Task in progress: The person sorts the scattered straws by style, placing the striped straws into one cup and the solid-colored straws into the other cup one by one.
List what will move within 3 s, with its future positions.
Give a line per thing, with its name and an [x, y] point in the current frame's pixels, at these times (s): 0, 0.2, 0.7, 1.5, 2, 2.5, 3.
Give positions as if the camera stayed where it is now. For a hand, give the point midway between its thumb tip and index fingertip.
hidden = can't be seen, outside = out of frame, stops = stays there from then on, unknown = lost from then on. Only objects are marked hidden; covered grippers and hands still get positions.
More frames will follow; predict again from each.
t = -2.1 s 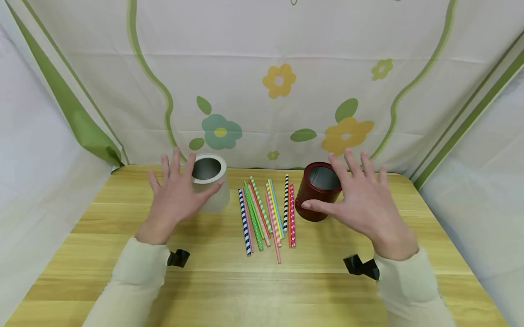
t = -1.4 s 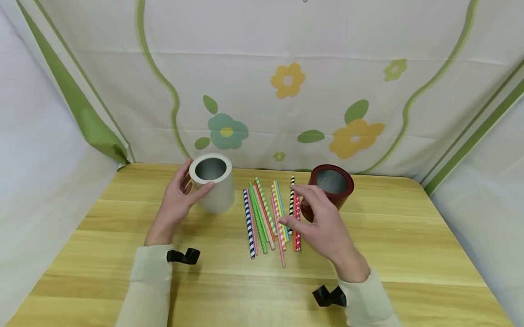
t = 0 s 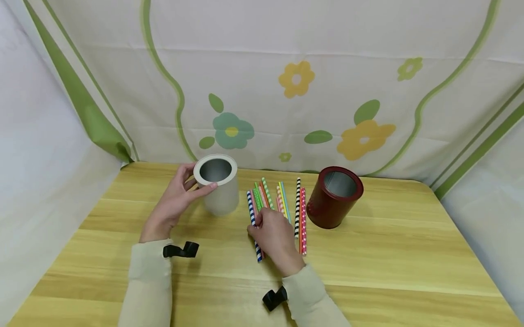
right hand: [252, 228] [253, 229] [257, 230] [258, 230] [256, 234] [255, 225] [259, 220]

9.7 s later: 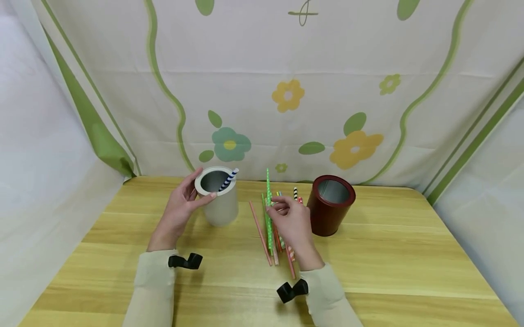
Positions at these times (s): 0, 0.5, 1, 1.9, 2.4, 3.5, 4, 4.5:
green straw with white dots: [269, 210] [274, 199] [277, 187] [266, 162] [253, 164] [237, 174] [233, 180] [229, 182]
right hand: [268, 205] [274, 197] [279, 185] [264, 163] [251, 165] [232, 177] [230, 179] [229, 180]

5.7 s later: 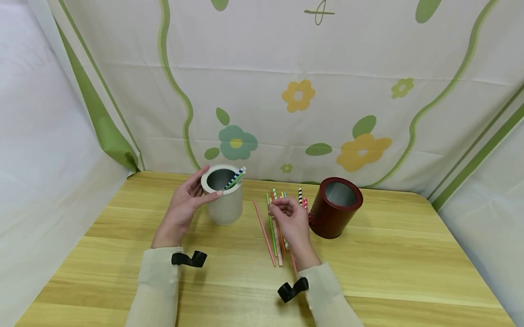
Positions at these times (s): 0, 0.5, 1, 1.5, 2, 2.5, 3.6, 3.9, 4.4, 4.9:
pale pink patterned straw: [277, 238] [277, 238] [277, 238] [276, 233] [276, 231] [277, 227] [280, 208] [280, 206] [281, 205] [284, 201]
right hand: [271, 206] [272, 215] [277, 216] [273, 223] [273, 225] [275, 217] [281, 199] [281, 197] [282, 196] [285, 194]

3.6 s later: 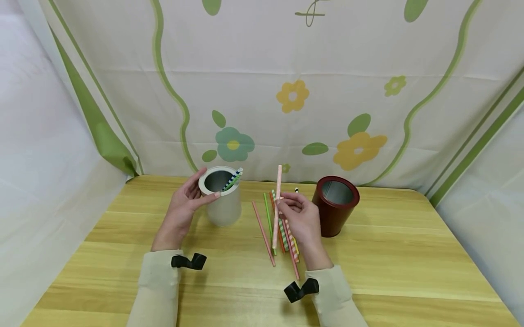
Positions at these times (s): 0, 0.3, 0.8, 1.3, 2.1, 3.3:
pale pink patterned straw: [277, 208] [277, 206] [278, 204] [280, 200] [284, 195] [279, 181]
right hand: [279, 199] [278, 197] [279, 196] [282, 194] [285, 193] [279, 179]

